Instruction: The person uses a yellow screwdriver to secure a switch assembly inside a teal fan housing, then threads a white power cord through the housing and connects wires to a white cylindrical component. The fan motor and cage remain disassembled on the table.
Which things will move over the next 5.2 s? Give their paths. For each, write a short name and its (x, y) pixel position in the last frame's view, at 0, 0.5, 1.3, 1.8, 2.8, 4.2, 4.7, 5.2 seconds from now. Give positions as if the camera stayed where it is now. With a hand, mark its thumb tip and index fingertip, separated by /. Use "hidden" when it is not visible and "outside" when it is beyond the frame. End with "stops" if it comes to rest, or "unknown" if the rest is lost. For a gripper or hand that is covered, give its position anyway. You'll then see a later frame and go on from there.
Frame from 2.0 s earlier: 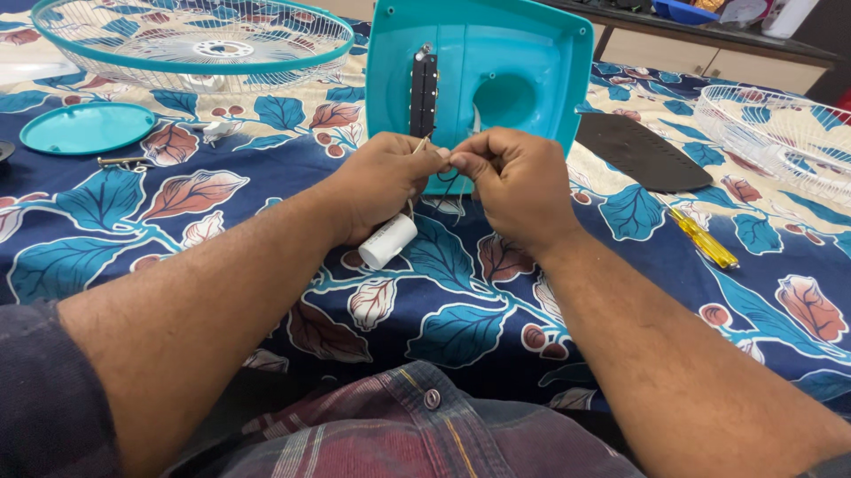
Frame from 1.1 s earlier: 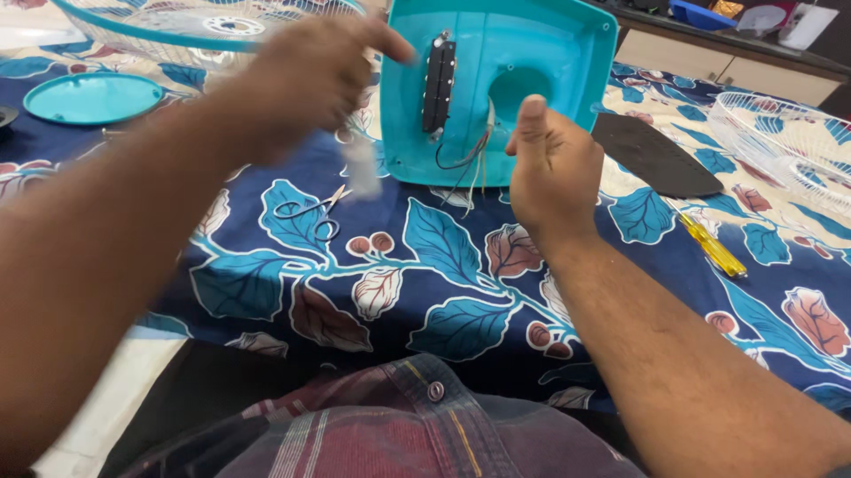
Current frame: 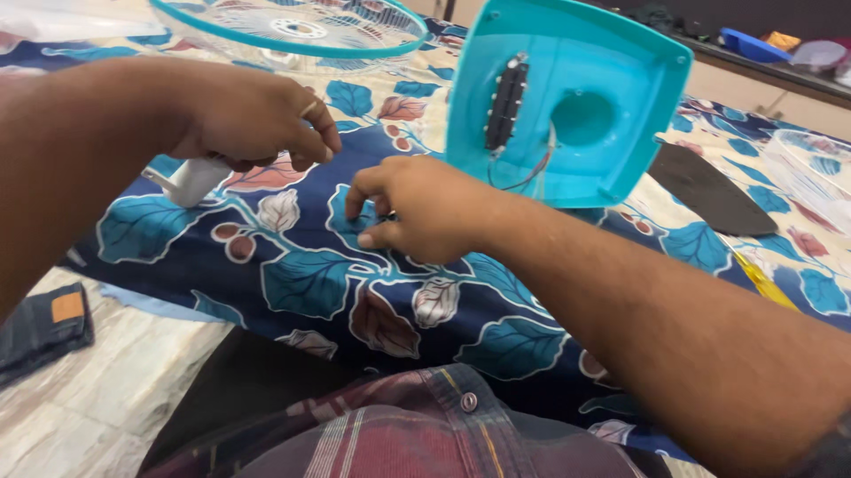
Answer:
white cylindrical capacitor with leads: (195, 181) (244, 189) (421, 236) (425, 239) (445, 248) (441, 244) (441, 257) (441, 265)
small metal scissors: (382, 220) (445, 210) (549, 194) (537, 211) (566, 197) hidden hidden (683, 255)
left hand: (322, 165)/(331, 153) (362, 174)/(370, 183) (536, 180)/(523, 198) (538, 179)/(524, 193) (549, 178)/(546, 192) (535, 162)/(529, 173) (531, 187)/(526, 195) (544, 209)/(533, 220)
right hand: (370, 244)/(359, 214) (376, 237)/(362, 204) (575, 193)/(585, 187) (550, 235)/(540, 200) (563, 227)/(559, 209) (682, 266)/(678, 248) (593, 191)/(591, 160) (550, 190)/(554, 201)

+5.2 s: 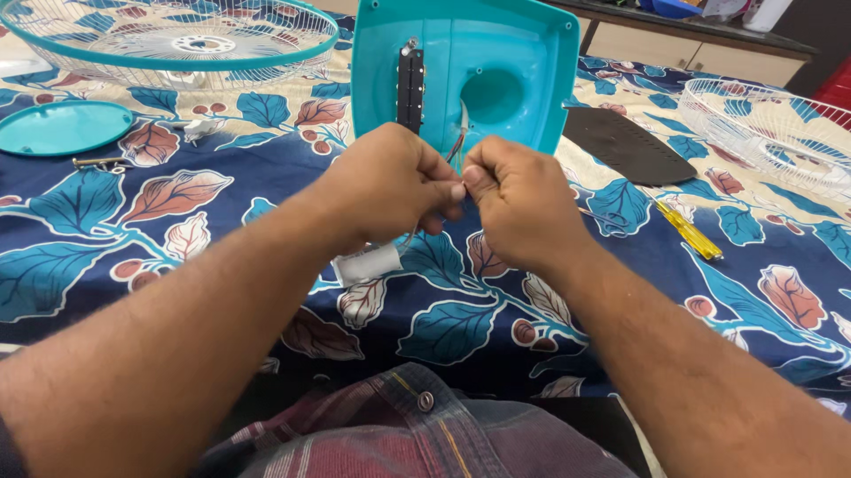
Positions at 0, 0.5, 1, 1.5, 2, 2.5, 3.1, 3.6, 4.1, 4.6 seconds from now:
white cylindrical capacitor with leads: (368, 264) (361, 271) (351, 269) (346, 258) (369, 253) (377, 252) (363, 232) (364, 236) (383, 240) (413, 221)
bundle of thin fan wires: (457, 145) (457, 145) (457, 145) (459, 153) (465, 145) (460, 149) (467, 131) (465, 137) (467, 171) (469, 163)
left hand: (461, 192)/(454, 205) (462, 204)/(458, 221) (451, 204)/(449, 218) (422, 168)/(431, 180) (413, 129)/(428, 135) (421, 135)/(435, 142) (379, 107)/(385, 113) (390, 116)/(398, 122) (431, 129)/(441, 128) (460, 115)/(466, 120)
right hand: (466, 172)/(472, 182) (479, 198)/(475, 190) (485, 186)/(475, 198) (470, 182)/(474, 188) (497, 155)/(488, 155) (487, 166)/(479, 159) (430, 201)/(423, 163) (440, 219)/(433, 211) (465, 152)/(461, 146) (479, 136)/(469, 140)

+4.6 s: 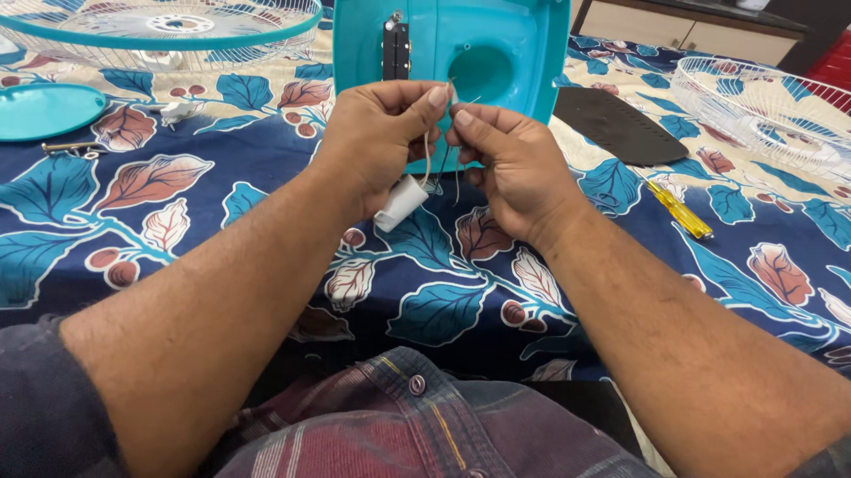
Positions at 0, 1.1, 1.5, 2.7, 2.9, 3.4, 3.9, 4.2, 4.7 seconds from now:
left hand: (445, 93)/(452, 99) (447, 109)/(451, 115) (447, 109)/(450, 125) (452, 112)/(442, 132) (454, 112)/(441, 136) (447, 109)/(439, 134) (453, 116)/(450, 138) (449, 115)/(445, 136) (449, 119)/(442, 139)
right hand: (466, 115)/(455, 120) (464, 119)/(458, 131) (466, 115)/(464, 128) (466, 106)/(456, 111) (468, 103)/(458, 111) (459, 114)/(461, 97) (470, 120)/(464, 133) (486, 117)/(470, 133) (461, 122)/(467, 121)

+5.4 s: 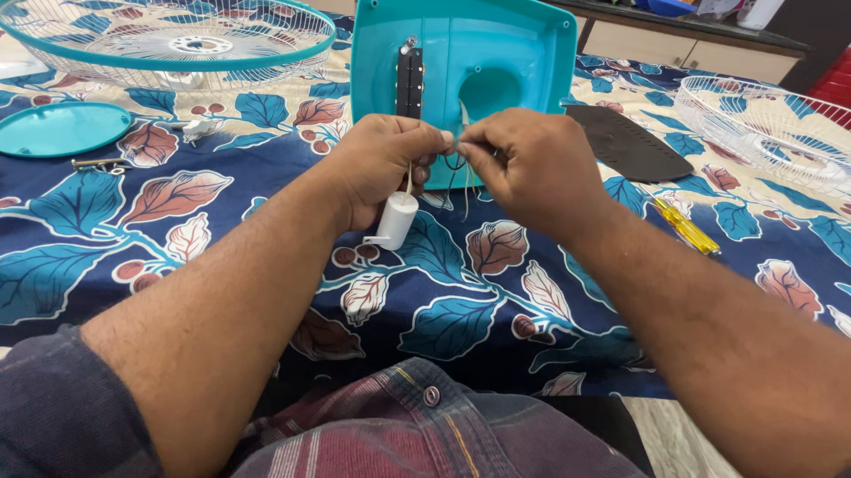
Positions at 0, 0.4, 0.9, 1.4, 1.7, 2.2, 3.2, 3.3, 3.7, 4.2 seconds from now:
white cylindrical capacitor with leads: (395, 220) (395, 219) (393, 224) (391, 226) (389, 226) (382, 235) (387, 234) stops
bundle of thin fan wires: (456, 158) (457, 161) (458, 151) (459, 150) (457, 154) (451, 165) (454, 157) (453, 155) (444, 175) (450, 169)
left hand: (450, 140)/(444, 155) (450, 146)/(439, 162) (448, 160)/(435, 168) (446, 159)/(435, 171) (442, 160)/(432, 173) (441, 179)/(438, 191) (437, 168)/(429, 180) (436, 167)/(428, 179) stops
right hand: (461, 148)/(466, 139) (464, 143)/(462, 152) (459, 174)/(462, 167) (462, 162)/(463, 166) (460, 180)/(458, 167) (456, 186)/(456, 190) (453, 166)/(450, 180) (455, 164)/(449, 180) (446, 164)/(450, 161) (465, 162)/(456, 155)

